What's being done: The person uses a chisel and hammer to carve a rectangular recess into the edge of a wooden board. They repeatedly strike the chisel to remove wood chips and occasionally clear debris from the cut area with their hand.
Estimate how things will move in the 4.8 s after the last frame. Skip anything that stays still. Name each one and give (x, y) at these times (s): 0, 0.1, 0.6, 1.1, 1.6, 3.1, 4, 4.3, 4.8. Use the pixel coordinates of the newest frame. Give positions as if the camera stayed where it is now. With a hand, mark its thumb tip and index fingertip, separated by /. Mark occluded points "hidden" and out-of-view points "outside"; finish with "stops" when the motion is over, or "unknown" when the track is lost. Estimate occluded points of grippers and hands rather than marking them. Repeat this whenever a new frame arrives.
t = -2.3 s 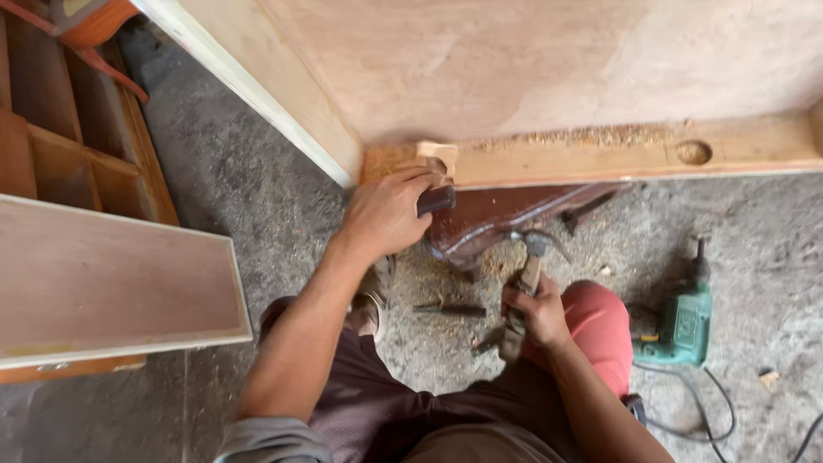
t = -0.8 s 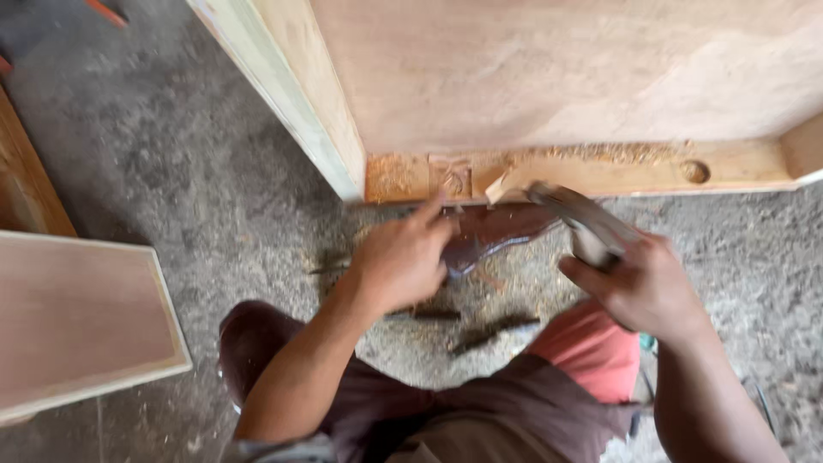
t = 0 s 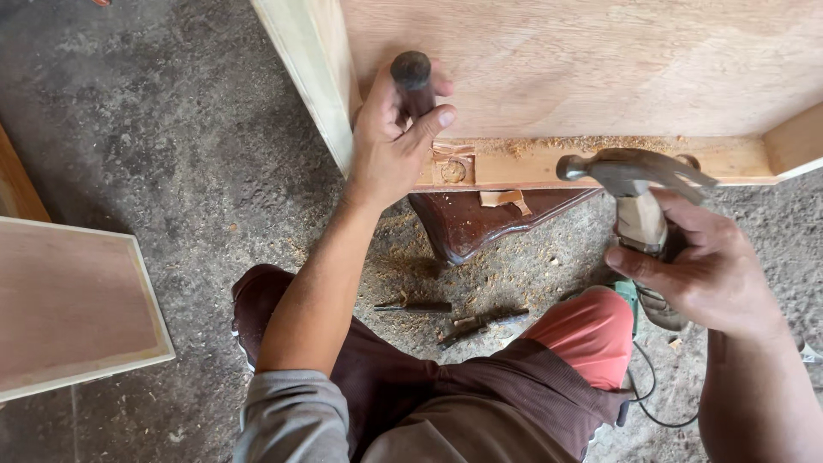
dark-handled chisel: (414, 93) (415, 92) (434, 79) (440, 90) (437, 88) (444, 93) (443, 92) (468, 102) (464, 102)
claw hammer: (642, 221) (639, 216) (660, 151) (540, 61) (531, 65) (549, 71) (676, 95) (756, 48) (636, 78)
left hand: (455, 114)/(435, 72) (459, 114)/(435, 73) (479, 101)/(436, 64) (483, 113)/(438, 77) (476, 113)/(436, 79) (471, 115)/(447, 69) (473, 115)/(452, 69) (487, 123)/(466, 97) (475, 119)/(455, 92)
right hand: (614, 259)/(621, 226) (614, 257)/(619, 216) (615, 198)/(656, 120) (569, 122)/outside (566, 110)/outside (580, 107)/outside (638, 151)/(700, 36) (638, 125)/(663, 61) (627, 129)/(654, 2)

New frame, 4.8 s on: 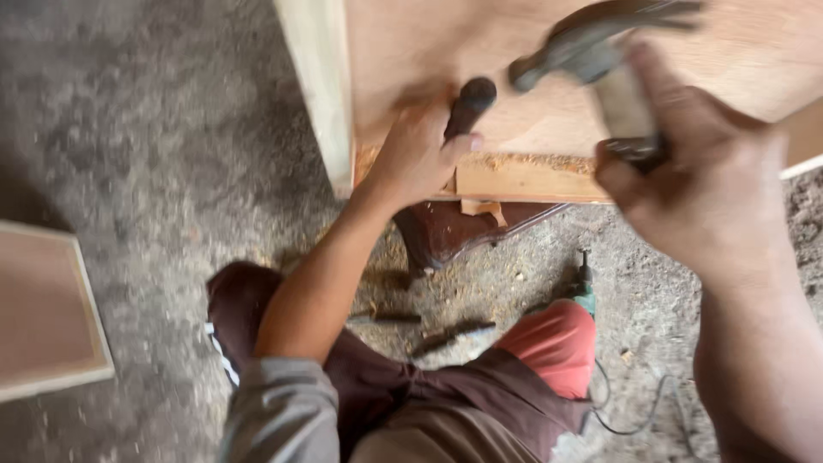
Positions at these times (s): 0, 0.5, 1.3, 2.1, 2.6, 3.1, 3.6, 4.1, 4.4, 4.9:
dark-handled chisel: (464, 116) (465, 107) (472, 98) (468, 106) (482, 112) (459, 109) (429, 139) (439, 179) (436, 178) (450, 184)
claw hammer: (624, 105) (672, 131) (627, 82) (685, 138) (731, 125) (629, 125) (534, 296) (501, 315) (492, 317) (491, 321)
left hand: (474, 131)/(457, 106) (491, 127)/(471, 110) (491, 123)/(473, 94) (491, 127)/(474, 98) (498, 132)/(478, 108) (484, 125)/(467, 117) (463, 157)/(461, 147) (423, 205)/(422, 173) (421, 200)/(423, 163) (433, 203)/(445, 154)
right hand: (613, 145)/(641, 50) (643, 166)/(702, 83) (618, 133)/(645, 35) (644, 167)/(711, 89) (639, 159)/(676, 85) (614, 150)/(650, 66) (519, 316)/(522, 288) (490, 311)/(487, 296) (482, 317)/(485, 293) (481, 322)/(479, 295)

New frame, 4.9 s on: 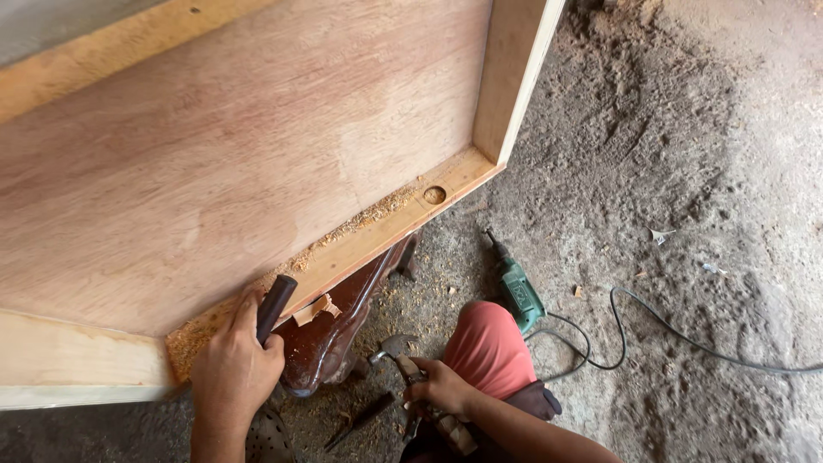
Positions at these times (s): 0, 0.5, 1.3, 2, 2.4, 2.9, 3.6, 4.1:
dark-handled chisel: (273, 310) (275, 308) (282, 295) (281, 297) (283, 297) (284, 300) (72, 423) (107, 360)
claw hammer: (418, 383) (419, 386) (409, 385) (407, 385) (409, 387) (407, 388) (395, 394) (375, 407)
left hand: (267, 338)/(250, 289) (268, 339)/(249, 291) (263, 326)/(255, 283) (265, 334)/(249, 289) (264, 335)/(250, 287) (264, 338)/(250, 285) (78, 392)/(64, 368) (111, 344)/(127, 322)
right hand: (404, 395)/(397, 364) (402, 394)/(398, 361) (389, 394)/(387, 383) (385, 396)/(387, 386) (386, 396)/(386, 380) (385, 399)/(385, 389) (372, 400)/(373, 396) (351, 418)/(356, 413)

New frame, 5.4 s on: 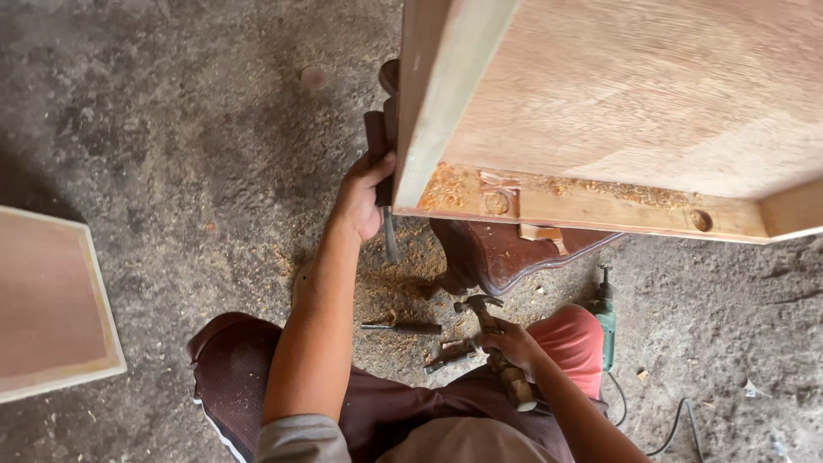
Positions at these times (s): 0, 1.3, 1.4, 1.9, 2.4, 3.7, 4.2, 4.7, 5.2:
dark-handled chisel: (383, 186) (404, 240) (402, 241) (392, 246) (392, 246) (505, 230) (513, 244) (533, 139) (523, 123)
claw hammer: (495, 345) hidden hidden hidden hidden (674, 429) (624, 413) (675, 364) (761, 273)
left hand: (395, 144)/(410, 137) (400, 151)/(425, 165) (406, 156)/(423, 162) (387, 159)/(402, 162) (392, 155)/(403, 156) (495, 247)/(504, 206) (493, 263)/(498, 220) (557, 172)/(547, 143) (565, 156)/(533, 108)
right hand: (467, 334)/(467, 330) (595, 453)/(602, 445) (594, 461)/(600, 454) outside outside/(596, 460) (636, 426)/(636, 420) (597, 406)/(595, 408) (640, 375)/(660, 357) (697, 298)/(728, 284)

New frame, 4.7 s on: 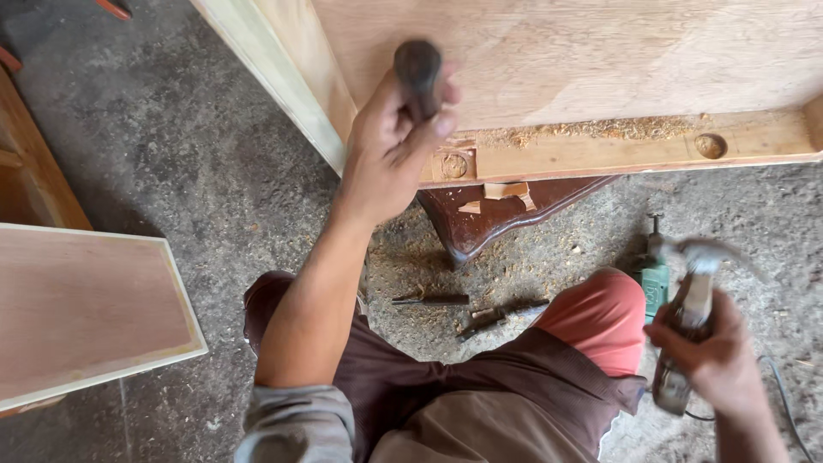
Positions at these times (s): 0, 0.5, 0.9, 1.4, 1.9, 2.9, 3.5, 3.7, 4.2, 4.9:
dark-handled chisel: (420, 90) (427, 74) (468, 96) (427, 80) (440, 77) (488, 65) (426, 87) (414, 97) (444, 80) (443, 78)
claw hammer: (692, 313) (721, 192) (689, 154) (686, 149) (702, 134) (591, 74) (688, 129) (674, 131) (669, 136) (718, 117)
left hand: (452, 120)/(443, 90) (481, 100)/(433, 55) (497, 128)/(464, 72) (442, 107)/(438, 68) (453, 113)/(449, 49) (509, 98)/(490, 60) (468, 74)/(457, 74) (457, 74)/(449, 69) (492, 75)/(480, 62) (489, 66)/(480, 54)
right hand: (650, 328)/(675, 306) (654, 234)/(683, 212) (629, 211)/(653, 184) (624, 203)/(643, 154) (644, 192)/(668, 156) (630, 138)/outside (651, 180)/(697, 57) (627, 182)/(665, 56) (620, 188)/(658, 60) (654, 185)/(698, 38)

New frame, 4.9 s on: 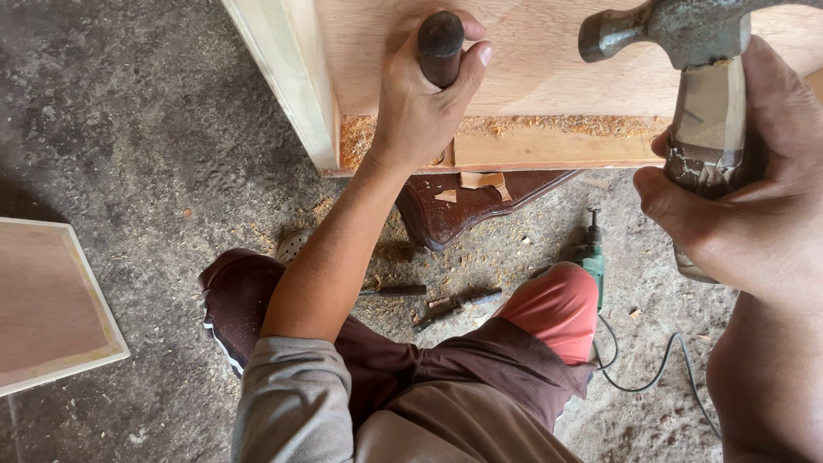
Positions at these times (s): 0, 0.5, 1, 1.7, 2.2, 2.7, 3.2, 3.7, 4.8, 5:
dark-handled chisel: (440, 58) (470, 49) (495, 46) (413, 54) (417, 62) (425, 60) (426, 61) (492, 47) (368, 56) (408, 56)
claw hammer: (710, 116) (812, 79) (607, 58) (688, 125) (676, 141) (677, 146) (680, 144) (764, 70) (705, 128) (695, 122)
left hand: (487, 51)/(479, 37) (511, 48)/(500, 34) (521, 53)/(504, 40) (477, 56)/(469, 57) (465, 45)/(461, 40) (472, 47)/(473, 38) (478, 48)/(478, 41) (521, 49)/(515, 39) (439, 48)/(434, 36) (461, 38)/(457, 36)
right hand: (644, 176)/(702, 41) (660, 160)/(724, 29) (643, 113)/outside (651, 165)/(718, 38) (632, 181)/(688, 69) (632, 189)/(685, 76) (629, 188)/(682, 85) (647, 118)/(694, 2) (651, 170)/(715, 45) (644, 171)/(701, 51)

